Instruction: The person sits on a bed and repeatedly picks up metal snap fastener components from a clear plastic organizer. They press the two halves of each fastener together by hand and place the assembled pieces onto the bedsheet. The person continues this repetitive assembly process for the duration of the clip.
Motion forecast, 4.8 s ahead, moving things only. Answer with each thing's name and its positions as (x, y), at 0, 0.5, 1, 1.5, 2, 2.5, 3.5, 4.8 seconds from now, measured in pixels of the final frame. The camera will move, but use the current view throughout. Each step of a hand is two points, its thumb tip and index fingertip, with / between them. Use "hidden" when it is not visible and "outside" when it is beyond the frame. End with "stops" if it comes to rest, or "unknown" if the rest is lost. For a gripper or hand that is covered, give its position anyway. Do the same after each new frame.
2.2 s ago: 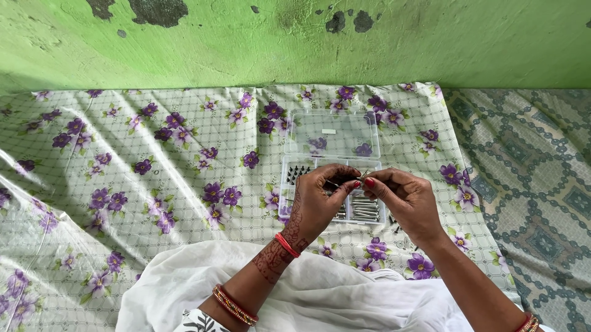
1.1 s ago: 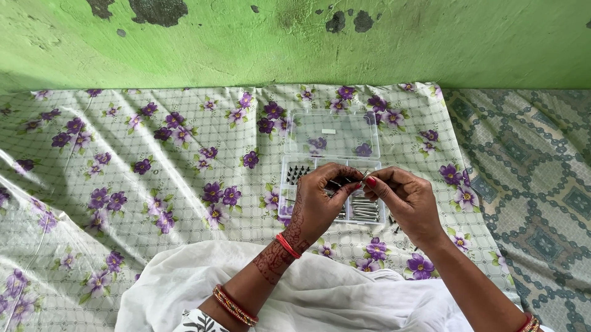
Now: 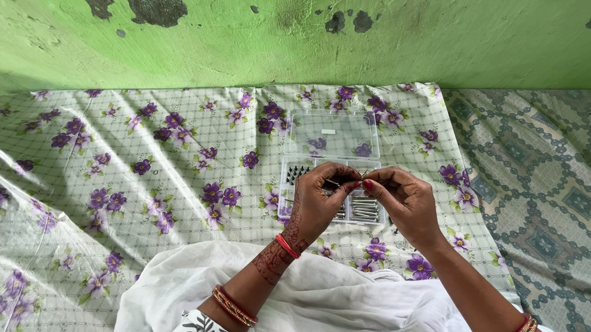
bunch of metal screws: (332, 183) (283, 154) (249, 148) (254, 149) (313, 178) (341, 208) (326, 193) (335, 183)
small black screw: hidden hidden hidden hidden hidden (418, 207) (416, 179) (364, 177)
left hand: (354, 183)/(354, 177) (310, 144)/(309, 138) (277, 134)/(276, 129) (283, 137)/(280, 131) (342, 172)/(342, 168) (368, 208)/(370, 205) (351, 188)/(353, 183) (358, 182)/(360, 175)
right hand: (370, 187)/(366, 180) (364, 182)/(362, 176) (309, 176)/(309, 172) (307, 171)/(310, 167) (432, 238)/(439, 214) (422, 213)/(419, 206) (420, 180)/(423, 177) (371, 182)/(371, 173)

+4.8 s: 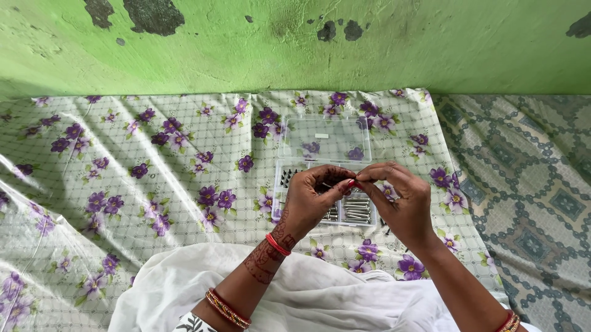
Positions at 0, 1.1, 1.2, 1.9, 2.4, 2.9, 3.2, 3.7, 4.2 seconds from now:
bunch of metal screws: (326, 185) (320, 187) (319, 186) (321, 185) (320, 188) (318, 185) (270, 169) hidden hidden
small black screw: (355, 180) (350, 176) (351, 176) (351, 175) (353, 177) (350, 174) (292, 163) hidden hidden
left hand: (348, 185)/(351, 177) (344, 178)/(345, 171) (344, 178)/(346, 172) (346, 179)/(346, 172) (347, 180)/(346, 175) (344, 178)/(344, 174) (290, 163)/(290, 159) (296, 185)/(304, 183) (291, 188)/(297, 186)
right hand: (361, 184)/(361, 176) (359, 182)/(353, 175) (360, 185)/(355, 175) (361, 183)/(356, 172) (358, 185)/(358, 172) (361, 184)/(361, 173) (378, 174)/(378, 164) (377, 174)/(379, 155) (380, 173)/(384, 152)

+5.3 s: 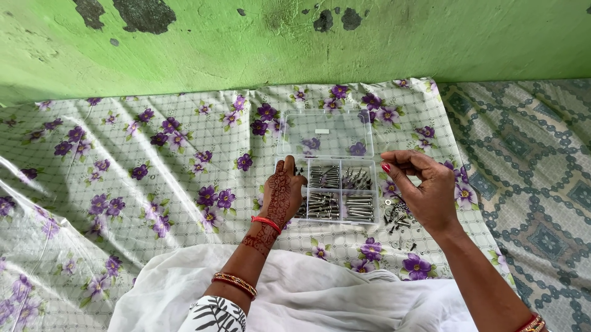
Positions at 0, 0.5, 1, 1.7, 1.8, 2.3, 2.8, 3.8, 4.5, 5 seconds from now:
left hand: (299, 183)/(300, 190) (297, 190)/(300, 184) (300, 183)/(302, 187) (301, 183)/(304, 186) (300, 185)/(303, 186) (302, 182)/(298, 191) (321, 197)/(295, 195) (294, 191)/(291, 190) (298, 192)/(299, 184) (294, 187)/(295, 182)
right hand: (387, 167)/(386, 158) (386, 168)/(383, 161) (384, 171)/(380, 162) (383, 172)/(379, 164) (382, 172)/(378, 163) (382, 173)/(378, 164) (385, 171)/(382, 161) (389, 165)/(387, 156) (392, 163)/(390, 154) (398, 159)/(395, 149)

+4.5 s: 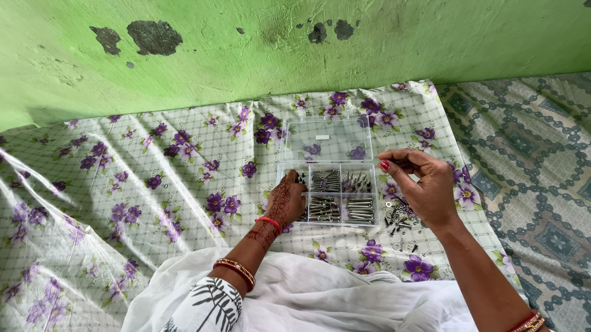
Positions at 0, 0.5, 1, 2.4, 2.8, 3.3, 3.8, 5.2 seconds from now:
bunch of metal screws: hidden hidden hidden (291, 184) (287, 196) (297, 197) (325, 208) (317, 203)
short silver screw: hidden hidden hidden hidden (417, 200) (401, 199) (343, 196) (337, 192)
left hand: (302, 198)/(303, 190) (299, 193)/(299, 188) (301, 188)/(306, 189) (304, 186)/(304, 182) (310, 192)/(308, 182) (317, 192)/(319, 184) (343, 202)/(347, 189) (333, 200)/(329, 192)
right hand: (386, 165)/(383, 157) (390, 161)/(387, 152) (391, 161)/(389, 152) (422, 204)/(417, 197) (421, 210)/(421, 196) (409, 205)/(409, 199) (351, 201)/(348, 194) (344, 200)/(340, 191)

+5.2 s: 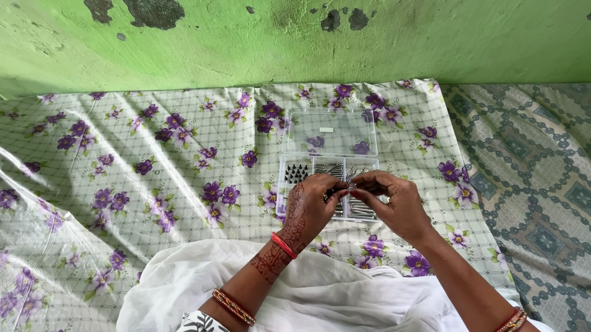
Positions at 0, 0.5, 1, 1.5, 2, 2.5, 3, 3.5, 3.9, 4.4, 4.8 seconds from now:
bunch of metal screws: (328, 195) (325, 193) (318, 181) (320, 183) (322, 185) (324, 187) (319, 183) (328, 186) (326, 186) (323, 184) (300, 168)
short silver screw: (350, 185) (349, 186) (354, 176) (352, 177) (356, 175) (358, 173) (382, 160) (358, 176) (355, 173) (365, 167) (357, 157)
left hand: (344, 192)/(340, 185) (346, 190)/(339, 185) (341, 178)/(344, 171) (346, 179)/(346, 172) (348, 179)/(348, 172) (350, 182)/(351, 174) (345, 178)/(347, 171) (351, 184)/(354, 169) (351, 179)/(349, 173) (349, 174)/(348, 169) (328, 157)/(326, 149)
right hand: (357, 194)/(353, 184) (358, 192)/(353, 182) (367, 183)/(361, 174) (362, 185)/(360, 176) (371, 182)/(364, 172) (368, 183)/(364, 173) (387, 168)/(385, 159) (370, 180)/(366, 173) (368, 181)/(363, 174) (376, 173)/(373, 168) (360, 158)/(362, 157)

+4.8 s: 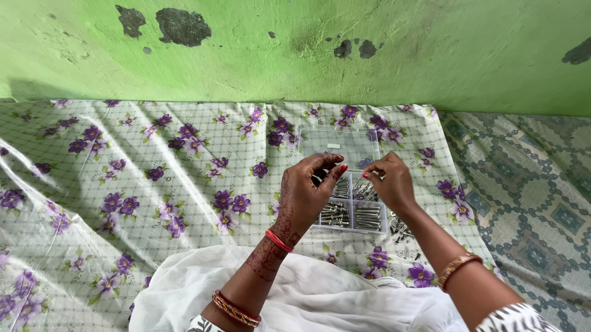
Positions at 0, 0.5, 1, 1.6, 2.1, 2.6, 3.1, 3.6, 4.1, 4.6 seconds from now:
bunch of metal screws: (317, 178) (311, 173) (311, 174) (325, 180) (335, 194) (332, 187) (328, 187) (332, 195) hidden hidden
small silver screw: hidden hidden hidden hidden (412, 216) (411, 161) (363, 177) stops
left hand: (344, 168)/(341, 161) (333, 164)/(334, 158) (333, 165)/(333, 161) (350, 173)/(349, 168) (360, 190)/(357, 185) (359, 183)/(358, 174) (355, 181)/(357, 175) (349, 187)/(359, 171) (354, 188)/(352, 175) (351, 186)/(352, 175)
right hand: (365, 174)/(367, 172) (356, 183)/(356, 178) (356, 183)/(356, 180) (426, 229)/(433, 215) (419, 221)/(418, 215) (422, 168)/(418, 163) (369, 184)/(369, 175) (368, 178)/(369, 170) (368, 183)/(364, 178) (370, 183)/(368, 176)

